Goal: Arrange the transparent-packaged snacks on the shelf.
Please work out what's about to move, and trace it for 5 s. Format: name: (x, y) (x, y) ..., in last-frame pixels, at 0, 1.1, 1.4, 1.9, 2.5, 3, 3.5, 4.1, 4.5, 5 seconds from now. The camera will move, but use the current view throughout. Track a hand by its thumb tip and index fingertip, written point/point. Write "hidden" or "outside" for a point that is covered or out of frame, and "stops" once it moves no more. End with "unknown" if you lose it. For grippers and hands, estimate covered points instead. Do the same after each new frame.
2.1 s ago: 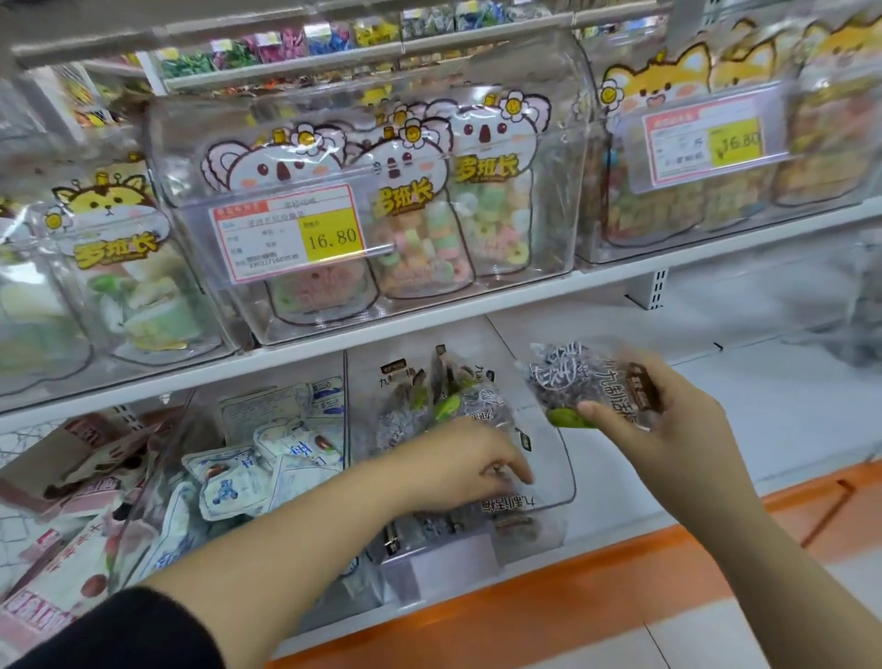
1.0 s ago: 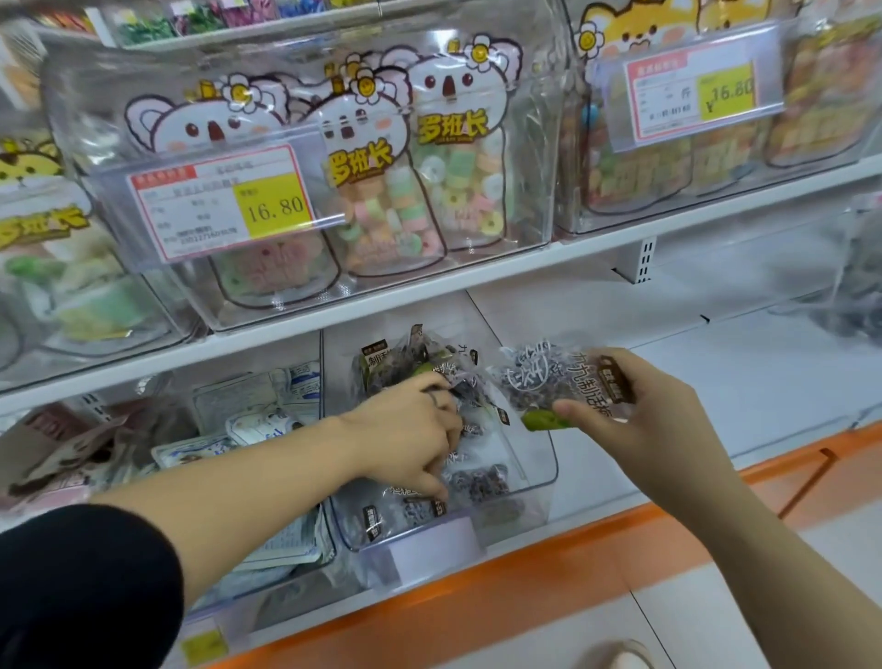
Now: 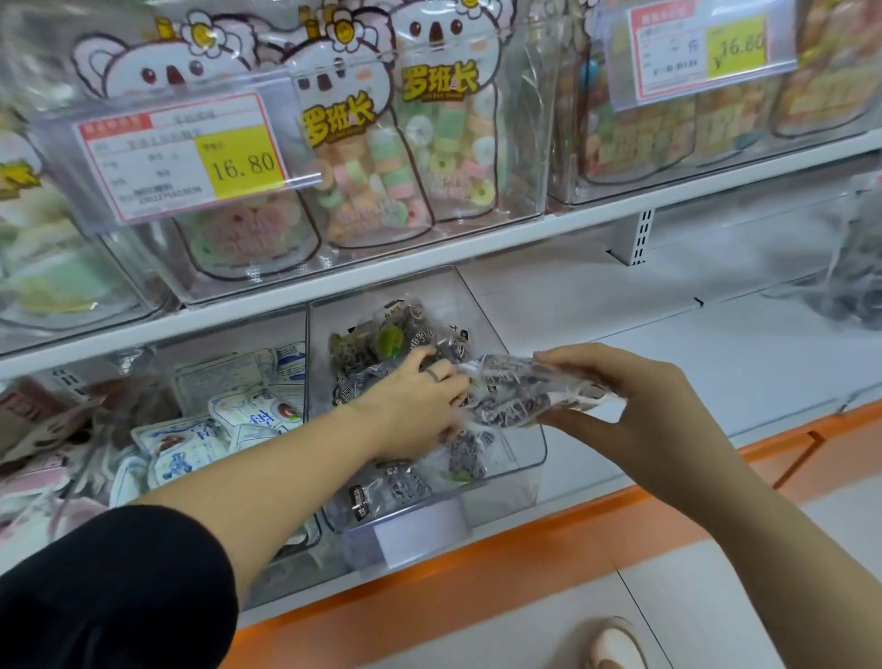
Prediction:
clear packet of dark plums: (528, 389) (492, 401) (498, 397) (510, 399) (474, 451) (474, 465) (473, 467) (465, 444) (479, 458) (481, 461)
left hand: (455, 434)/(459, 415) (403, 389)/(434, 379) (424, 430)/(416, 421) (430, 462)/(434, 431) (468, 392)/(457, 392) (446, 429)/(459, 412) (422, 466)/(462, 436) (433, 402)/(434, 414) (436, 463)/(456, 418) (454, 476)/(464, 413)
right hand: (535, 420)/(529, 365) (514, 427)/(497, 376) (518, 423)/(502, 371) (524, 423)/(511, 370) (479, 442)/(443, 404) (492, 435)/(468, 429) (494, 493)/(493, 476) (482, 453)/(485, 466) (527, 437)/(508, 447) (515, 419)/(508, 435)

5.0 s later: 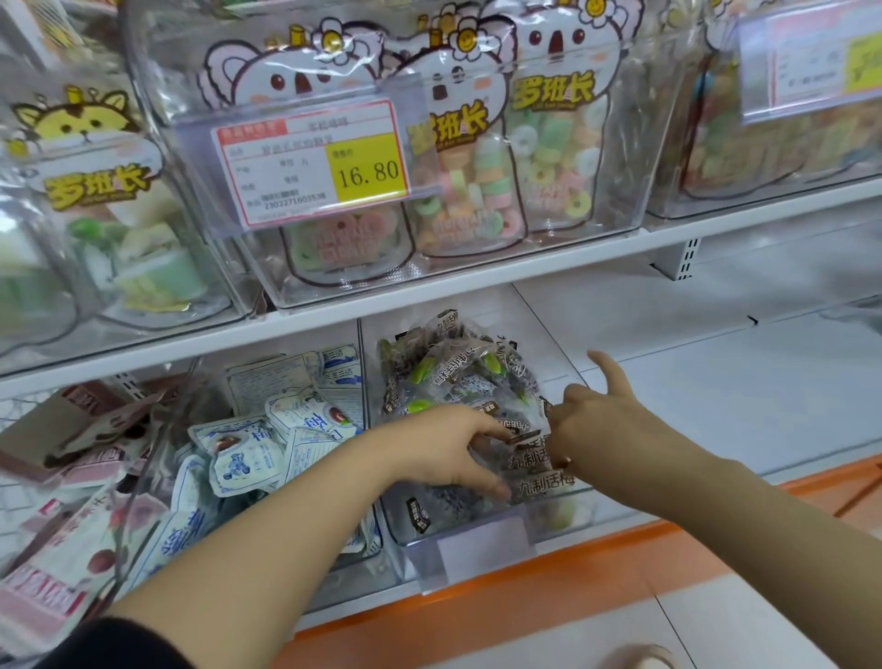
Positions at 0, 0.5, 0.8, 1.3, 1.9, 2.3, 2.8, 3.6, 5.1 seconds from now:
clear packet of dark plums: (539, 477) (545, 477) (548, 500) (530, 497) (509, 494) stops
clear packet of dark plums: hidden hidden hidden hidden (432, 419) (409, 383) (388, 397) (376, 425) (330, 392)
clear packet of dark plums: hidden hidden hidden hidden (417, 500) (417, 500) (417, 500) (416, 429) (421, 508)
left hand: (517, 492)/(521, 426) (519, 493)/(513, 434) (460, 451)/(479, 418) (391, 419)/(411, 397) (388, 400)/(410, 376) (414, 405)/(417, 342) (361, 377)/(362, 353) (329, 385)/(346, 374) (325, 385)/(296, 368)
right hand: (577, 435)/(568, 452) (588, 415)/(572, 445) (518, 450)/(499, 446) (434, 475)/(436, 478) (460, 394)/(448, 395) (432, 373)/(426, 347) (462, 463)/(440, 447) (487, 386)/(485, 408) (402, 496)/(404, 482)

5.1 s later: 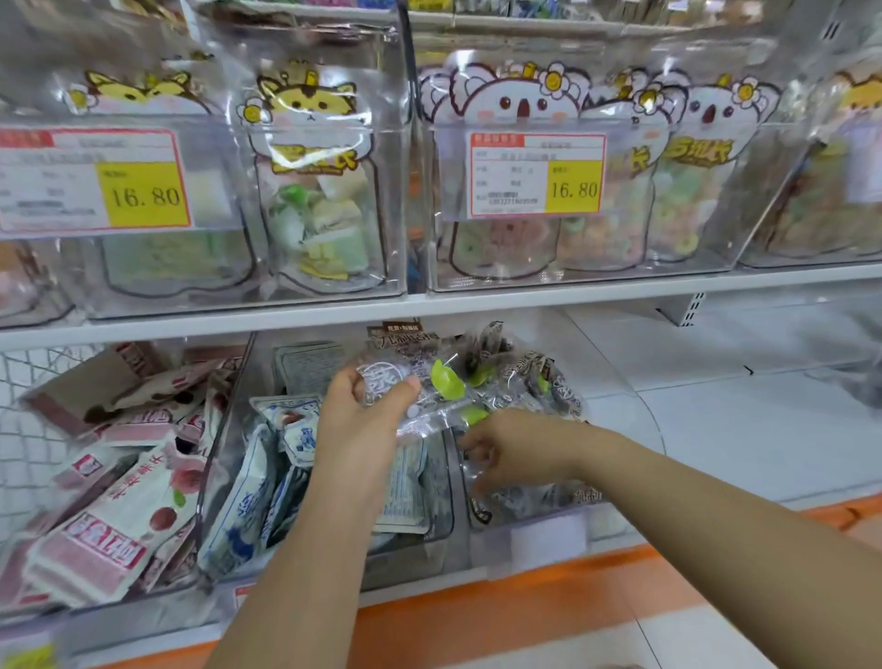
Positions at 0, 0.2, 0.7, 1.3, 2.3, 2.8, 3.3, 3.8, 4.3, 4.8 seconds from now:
clear packet of dark plums: (411, 379) (414, 378) (409, 379) (412, 379) (407, 373) (516, 423) (515, 421) (506, 468) (505, 477) (507, 482)
clear packet of dark plums: (503, 494) (507, 499) (495, 444) (510, 493) hidden hidden hidden hidden hidden hidden
left hand: (415, 371)/(374, 353) (415, 369)/(380, 350) (419, 375)/(382, 353) (418, 374)/(379, 347) (420, 371)/(385, 344) (506, 450)/(516, 371) (497, 419)/(501, 354) (467, 423)/(483, 392) (457, 416)/(476, 387) (464, 412)/(479, 383)
right hand: (464, 486)/(472, 472) (461, 499)/(454, 474) (501, 405)/(502, 420) (494, 459)/(492, 477) (475, 521)/(488, 525) (540, 458)/(528, 332) (528, 457)/(511, 379) (525, 473)/(488, 438) (497, 479)/(491, 453) (515, 455)/(501, 437)

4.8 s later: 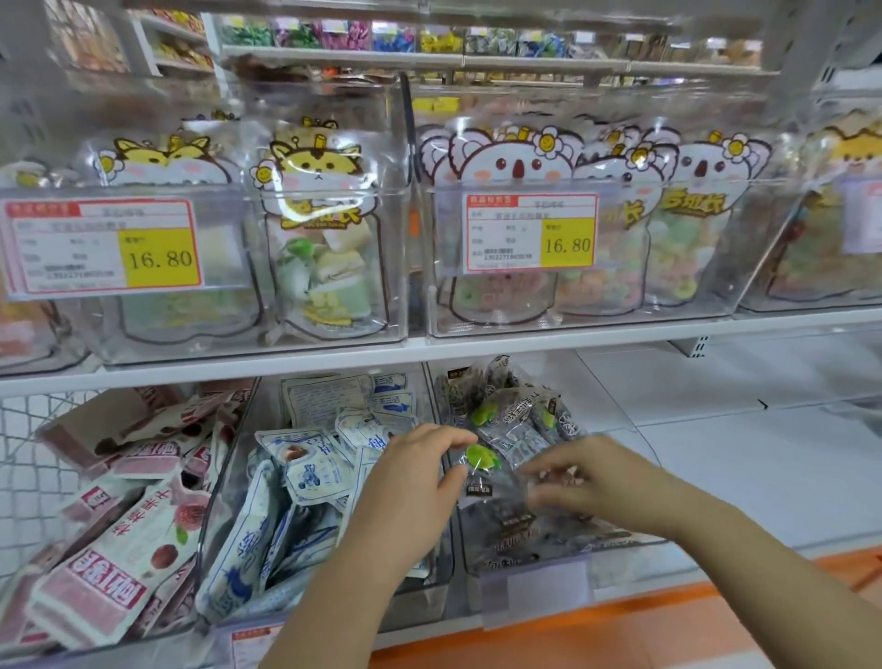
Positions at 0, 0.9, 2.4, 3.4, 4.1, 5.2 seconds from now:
clear packet of dark plums: hidden (552, 468) (582, 442) (586, 450) (656, 466) (695, 407)
left hand: (467, 451)/(483, 420) (517, 465)/(556, 441) (562, 418)/(567, 427) (618, 487)/(558, 421) (637, 478)/(664, 396) (541, 396)/(539, 398)
right hand: (519, 495)/(506, 476) (658, 431)/(645, 428) (614, 455)/(634, 399) (599, 442)/(635, 392) (639, 493)/(658, 444) (677, 426)/(708, 366)

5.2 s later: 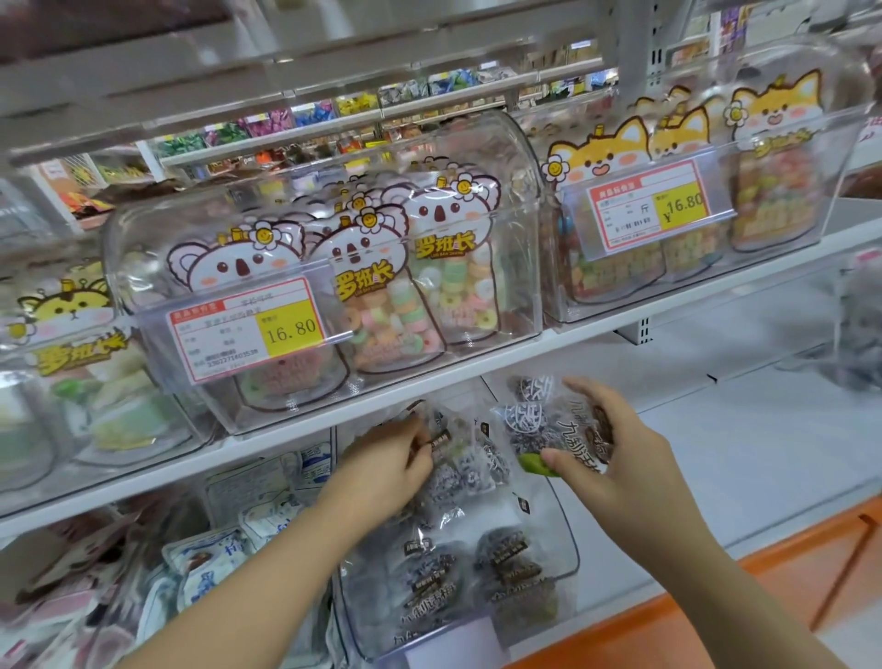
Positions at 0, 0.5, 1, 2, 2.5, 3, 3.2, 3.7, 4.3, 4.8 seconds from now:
clear packet of dark plums: (554, 428) (553, 432) (556, 430) (552, 425) (545, 430) (513, 439) (514, 439) (518, 442) (512, 443) (529, 433)
left hand: (432, 443)/(431, 444) (443, 497)/(455, 463) (490, 482)/(495, 472) (458, 436)/(450, 423) (394, 460)/(418, 430) (418, 455)/(418, 436) (407, 451)/(423, 425) (377, 437)/(381, 427) (415, 515)/(432, 427) (457, 488)/(469, 485)
right hand: (541, 452)/(558, 381) (538, 455)/(555, 383) (540, 455)/(558, 383) (538, 450)/(555, 380) (536, 455)/(550, 384) (509, 469)/(512, 398) (510, 467)/(511, 395) (513, 467)/(515, 393) (508, 469)/(513, 397) (525, 460)/(534, 390)

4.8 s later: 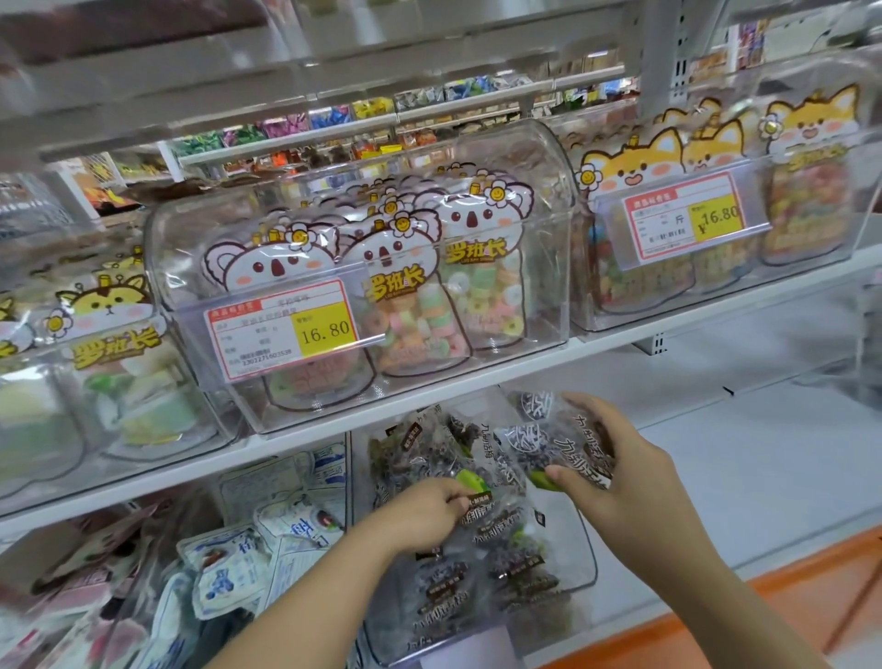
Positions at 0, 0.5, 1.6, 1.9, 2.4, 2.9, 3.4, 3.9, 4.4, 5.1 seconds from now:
clear packet of dark plums: (557, 441) (541, 445) (438, 526) (439, 541) (427, 528) stops
clear packet of dark plums: hidden hidden (447, 452) (447, 452) (465, 447) (432, 464) (441, 463) (480, 460) (493, 487) hidden
clear plastic bin of plum packets: (471, 532) (497, 518) (490, 522) stops
left hand: (472, 494)/(483, 491) (488, 491)/(500, 473) (390, 498)/(393, 455) (386, 488)/(397, 454) (386, 486)/(399, 452) (387, 486)/(400, 451) (386, 482)/(399, 450) (386, 485)/(400, 454) (389, 490)/(404, 455) (380, 485)/(397, 455)
right hand: (545, 468)/(556, 398) (538, 470)/(542, 399) (445, 566)/(433, 521) (433, 518)/(427, 501) (480, 439)/(486, 440) (448, 473)/(440, 474) (437, 517)/(436, 441) (502, 483)/(493, 453) (528, 474)/(506, 457) (441, 490)/(424, 452)

